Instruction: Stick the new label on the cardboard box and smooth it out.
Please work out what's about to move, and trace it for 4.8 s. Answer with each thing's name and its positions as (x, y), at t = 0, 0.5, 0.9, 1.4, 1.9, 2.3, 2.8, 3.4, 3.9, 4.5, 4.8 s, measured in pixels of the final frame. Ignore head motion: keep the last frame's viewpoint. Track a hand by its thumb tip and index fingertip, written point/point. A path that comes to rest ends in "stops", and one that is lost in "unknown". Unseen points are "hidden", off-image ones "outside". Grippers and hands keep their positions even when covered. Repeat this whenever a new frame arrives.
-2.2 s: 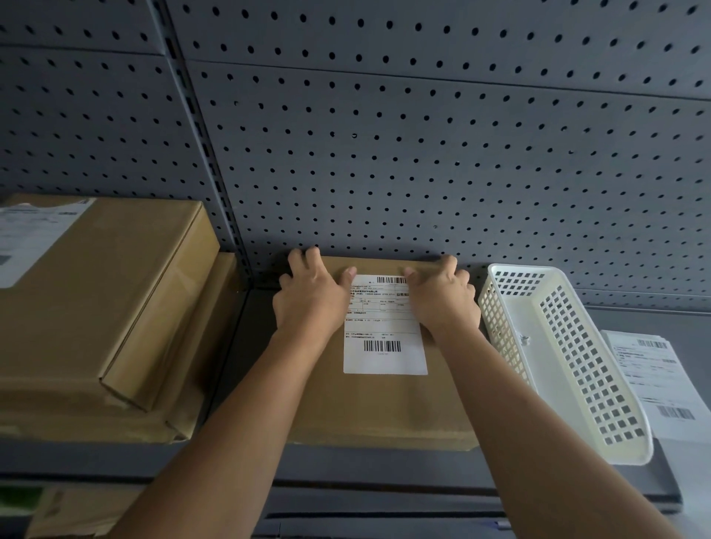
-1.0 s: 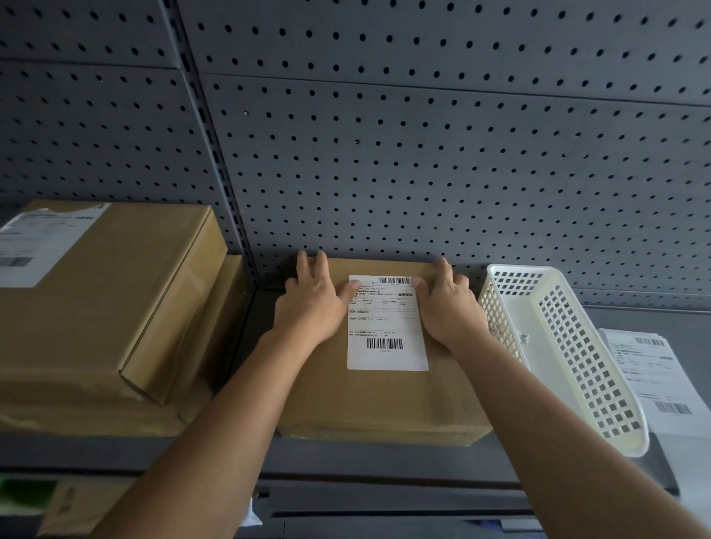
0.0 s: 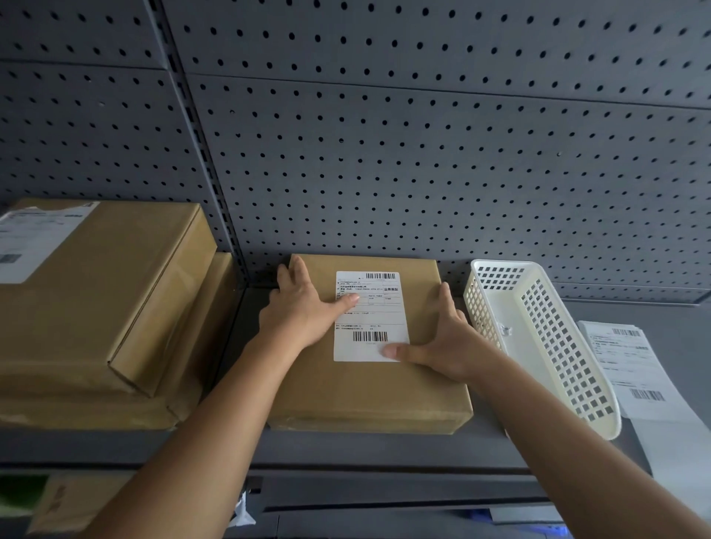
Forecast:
left hand: (357, 295)/(294, 253) (367, 336)/(308, 261) (362, 351)/(302, 271) (349, 305)/(290, 265) (345, 302)/(287, 264) (343, 281)/(287, 260) (376, 297)/(298, 252) (333, 283)/(299, 249) (321, 280)/(299, 251) stops
right hand: (383, 351)/(446, 280) (386, 350)/(448, 284) (393, 314)/(439, 276) (361, 279)/(425, 252) (360, 345)/(427, 270) (389, 299)/(440, 262) (376, 295)/(442, 258) (372, 298)/(384, 259) (342, 306)/(347, 273) (391, 298)/(391, 272) (386, 333)/(380, 302)

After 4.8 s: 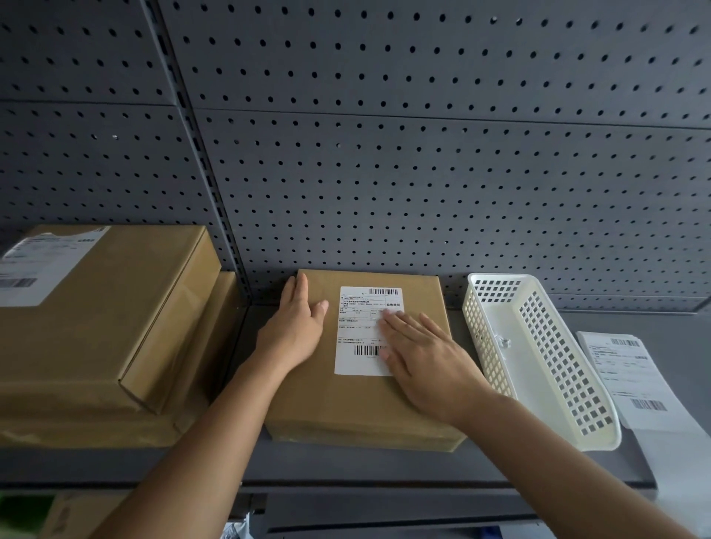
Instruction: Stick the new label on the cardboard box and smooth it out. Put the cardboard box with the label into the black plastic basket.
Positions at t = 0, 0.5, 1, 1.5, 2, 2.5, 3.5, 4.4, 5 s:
square cardboard box with white shipping label: (367, 353) (367, 353) (367, 353) (367, 353) (367, 353) (367, 353) (374, 356) outside outside
left hand: (321, 297)/(300, 270) (321, 296)/(299, 270) (338, 299)/(300, 271) (361, 334)/(300, 271) (367, 356)/(323, 276) (373, 363)/(327, 289) (319, 350)/(303, 325) outside outside
right hand: (385, 347)/(379, 316) (400, 397)/(390, 366) (371, 319)/(370, 289) (387, 344)/(430, 280) (392, 368)/(432, 280) (389, 367)/(436, 285) (439, 361)/(435, 345) outside outside

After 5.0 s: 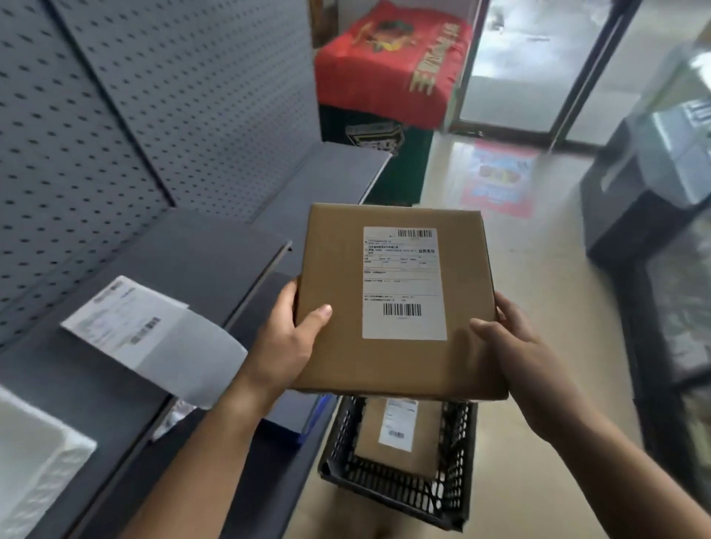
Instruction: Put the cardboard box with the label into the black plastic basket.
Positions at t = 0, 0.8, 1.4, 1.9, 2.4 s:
square cardboard box with white shipping label: (398, 299) (417, 385) (409, 405) (406, 415) (405, 414)
left hand: (325, 302)/(326, 279) (380, 377)/(371, 361) (381, 393)/(378, 385) (380, 405)/(372, 398) (376, 409)/(361, 397)
right hand: (476, 322)/(477, 286) (455, 401)/(467, 387) (446, 413)/(457, 408) (441, 418)/(450, 420) (432, 413)/(446, 410)

